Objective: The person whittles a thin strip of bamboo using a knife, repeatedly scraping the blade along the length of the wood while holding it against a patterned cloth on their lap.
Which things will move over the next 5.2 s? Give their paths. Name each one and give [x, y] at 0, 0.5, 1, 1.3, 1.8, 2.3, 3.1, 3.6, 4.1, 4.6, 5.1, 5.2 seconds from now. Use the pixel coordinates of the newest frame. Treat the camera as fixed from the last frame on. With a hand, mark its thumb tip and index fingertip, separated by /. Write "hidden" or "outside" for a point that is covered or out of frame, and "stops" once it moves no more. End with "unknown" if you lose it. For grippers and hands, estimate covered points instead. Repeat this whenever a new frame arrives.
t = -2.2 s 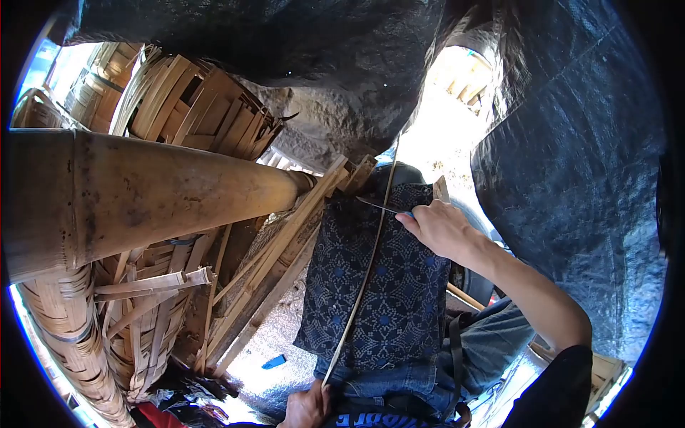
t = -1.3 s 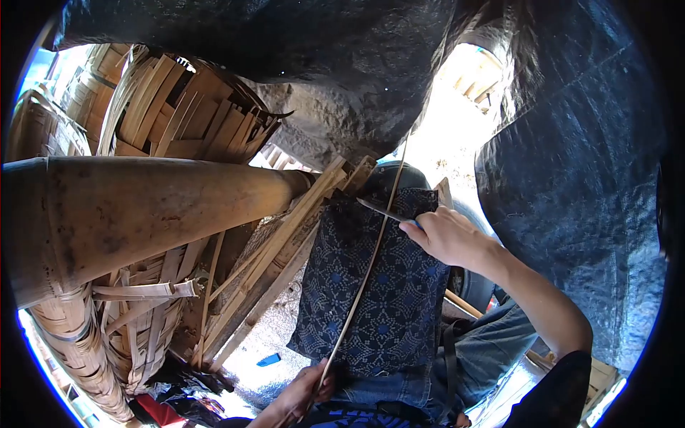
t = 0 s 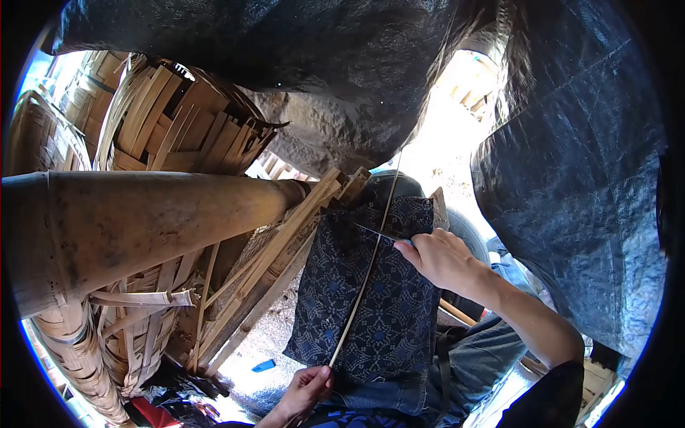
thin bamboo strip: [371, 262] [374, 263] [372, 260] [386, 269] [383, 268] [388, 265] [386, 263] [387, 259] [391, 261] [379, 248] stops
knife with blue handle: [393, 239] [405, 183] [415, 237] [396, 283] [401, 256] [409, 275] [410, 237] [416, 190] [432, 237] [386, 280] [386, 269] [386, 269]
left hand: [326, 368]/[329, 386] [322, 377]/[325, 390] [320, 357]/[326, 379] [338, 346]/[341, 373] [338, 350]/[341, 373] [340, 348]/[342, 370] [340, 348]/[341, 371] [340, 349]/[341, 372] [343, 344]/[343, 367] [340, 310]/[348, 333] [345, 315]/[351, 333] [344, 317]/[350, 335]
right hand: [399, 245]/[428, 263] [415, 189]/[436, 209] [421, 250]/[432, 263] [399, 293]/[419, 299] [402, 263]/[423, 275] [413, 281]/[427, 293] [408, 249]/[428, 263] [423, 196]/[439, 211] [439, 249]/[442, 262] [389, 288]/[408, 297] [389, 277]/[412, 289] [388, 278]/[411, 291]

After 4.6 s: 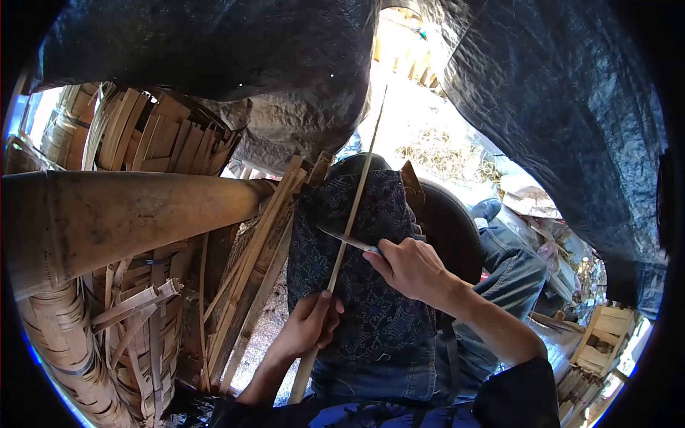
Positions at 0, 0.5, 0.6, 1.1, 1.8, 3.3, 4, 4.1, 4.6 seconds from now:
thin bamboo strip: [352, 217] [350, 220] [349, 220] [344, 241] [343, 245] [353, 210] [343, 229] [339, 238] [338, 218]
knife with blue handle: [366, 247] [364, 238] [365, 237] [366, 227] [390, 154] [373, 208] [374, 177] [373, 173] [389, 160]
left hand: [326, 288]/[339, 311] [332, 292]/[343, 311] [331, 294]/[342, 313] [325, 326]/[333, 346] [318, 336]/[326, 357] [341, 271]/[350, 289] [319, 347]/[325, 369] [311, 359]/[316, 381] [312, 330]/[321, 350]
right hand: [370, 255]/[393, 262] [369, 244]/[397, 254] [368, 245]/[397, 256] [369, 235]/[398, 246] [384, 157]/[403, 179] [378, 214]/[406, 224] [381, 180]/[412, 196] [377, 174]/[410, 190] [389, 160]/[398, 169]

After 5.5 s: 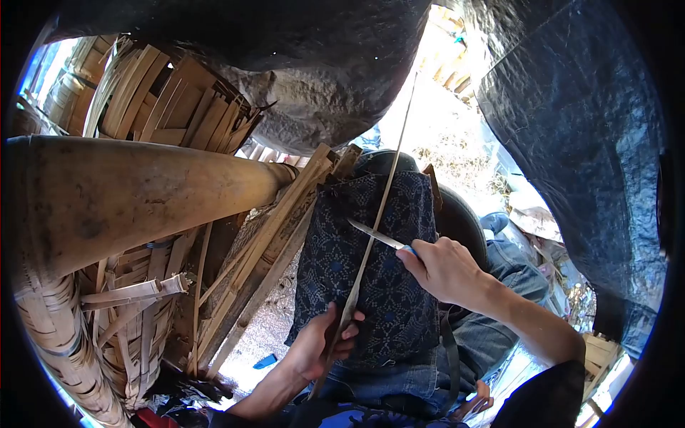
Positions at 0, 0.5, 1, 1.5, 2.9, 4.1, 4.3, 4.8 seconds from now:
thin bamboo strip: [378, 219] [382, 216] [379, 224] [380, 222] [382, 220] [394, 213] stops
knife with blue handle: [396, 244] [396, 245] [400, 216] [417, 165] [413, 202] [423, 176] [424, 166] [428, 127]
left hand: [339, 307]/[358, 318] [345, 311]/[359, 317] [345, 310]/[359, 317] [343, 320]/[355, 327] [348, 322]/[358, 329] [351, 321]/[360, 331] [352, 322]/[360, 335] [352, 323]/[360, 339]
right hand: [403, 252]/[425, 267] [400, 253]/[425, 270] [406, 224]/[430, 243] [420, 163]/[439, 189] [415, 208]/[447, 229] [432, 176]/[441, 195] [429, 173]/[440, 192] [432, 130]/[441, 144]

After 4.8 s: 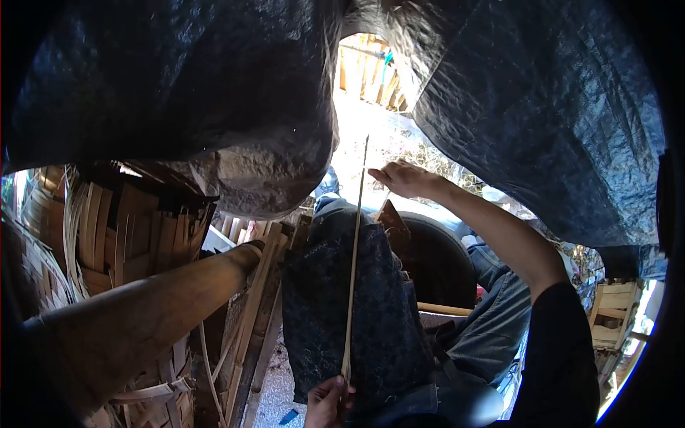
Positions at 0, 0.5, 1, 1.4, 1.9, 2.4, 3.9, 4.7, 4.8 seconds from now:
thin bamboo strip: [353, 273] [378, 260] [373, 326] [363, 329] [358, 341] [357, 310] [364, 317] [357, 351] [353, 358]
knife with blue handle: [372, 171] [426, 219] [383, 341] [373, 333] [397, 247] [380, 323] [378, 307] [374, 267] [374, 263]
left hand: [341, 377]/[352, 388] [353, 368]/[366, 374] [346, 383]/[366, 395] [338, 392]/[353, 405] outside [339, 366]/[358, 378] [349, 386]/[360, 396] outside outside
right hand: [376, 174]/[390, 183] [433, 224]/[432, 247] [389, 348]/[404, 348] [379, 340]/[396, 340] [402, 254]/[413, 263] [390, 328]/[406, 329] [382, 313]/[401, 322] [380, 273]/[402, 286] [380, 269]/[400, 279]

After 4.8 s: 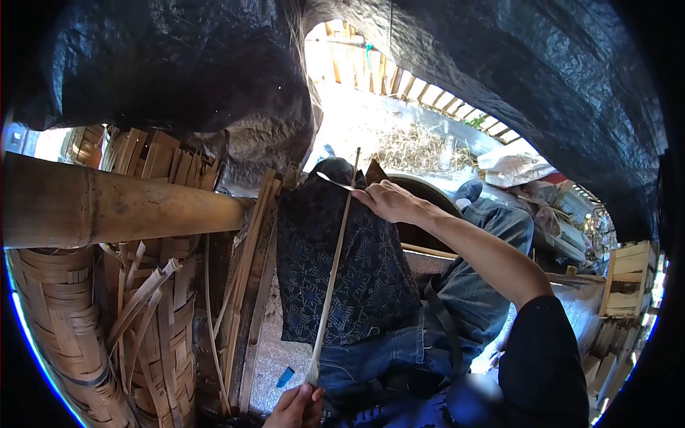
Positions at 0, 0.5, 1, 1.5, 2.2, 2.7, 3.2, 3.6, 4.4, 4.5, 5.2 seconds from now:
thin bamboo strip: [333, 275] [284, 279] [346, 227] [350, 227] [352, 228] [352, 245] [337, 235] stops
knife with blue handle: [352, 189] [399, 145] [361, 229] [363, 231] [358, 209] [365, 207] [357, 216] [347, 228] [345, 223] [346, 222] [352, 187]
left hand: [308, 383]/[317, 394] [278, 387]/[285, 404] [331, 289]/[342, 304] [342, 288]/[351, 302] [332, 292]/[348, 303] [330, 319]/[343, 328] [315, 316]/[336, 316] [314, 313]/[331, 311] unknown
right hand: [357, 193]/[380, 206] [395, 153]/[396, 149] [372, 233]/[386, 239] [365, 237]/[387, 248] [364, 216]/[382, 233] [369, 209]/[387, 223] [365, 221]/[380, 233] [353, 234]/[374, 240] [350, 229]/[377, 239] [350, 229]/[377, 239] [357, 191]/[378, 202]

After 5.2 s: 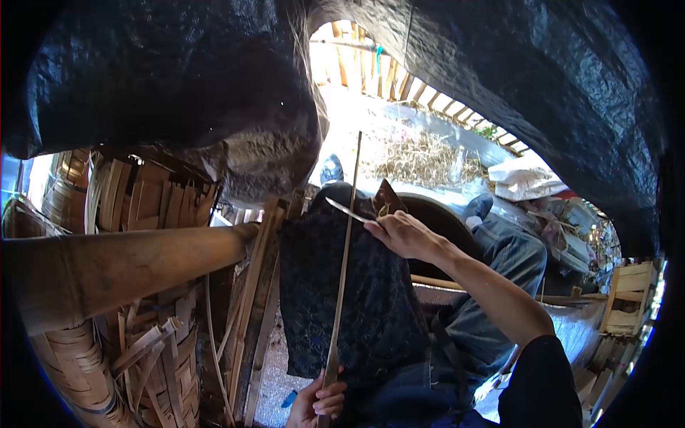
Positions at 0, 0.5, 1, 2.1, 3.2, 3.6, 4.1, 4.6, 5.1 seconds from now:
thin bamboo strip: [344, 270] [347, 274] [348, 262] [375, 279] [346, 275] [348, 270] [346, 276] [345, 291] [344, 290]
knife with blue handle: [364, 220] [364, 183] [421, 184] [387, 252] [361, 288] [374, 262] [363, 276] [361, 255] [358, 225]
left hand: [317, 372]/[317, 392] [319, 385]/[318, 404] [324, 358]/[346, 356] [358, 347]/[366, 345] [330, 337]/[349, 353] [324, 351]/[334, 367] [326, 363]/[328, 378] [321, 382]/[325, 400] [314, 408]/[315, 415]
right hand: [369, 226]/[391, 236] [367, 184]/[385, 202] [419, 180]/[419, 195] [391, 263]/[402, 273] [366, 295]/[392, 302] [382, 271]/[393, 278] [368, 283]/[395, 293] [365, 263]/[395, 277] [365, 230]/[398, 245]

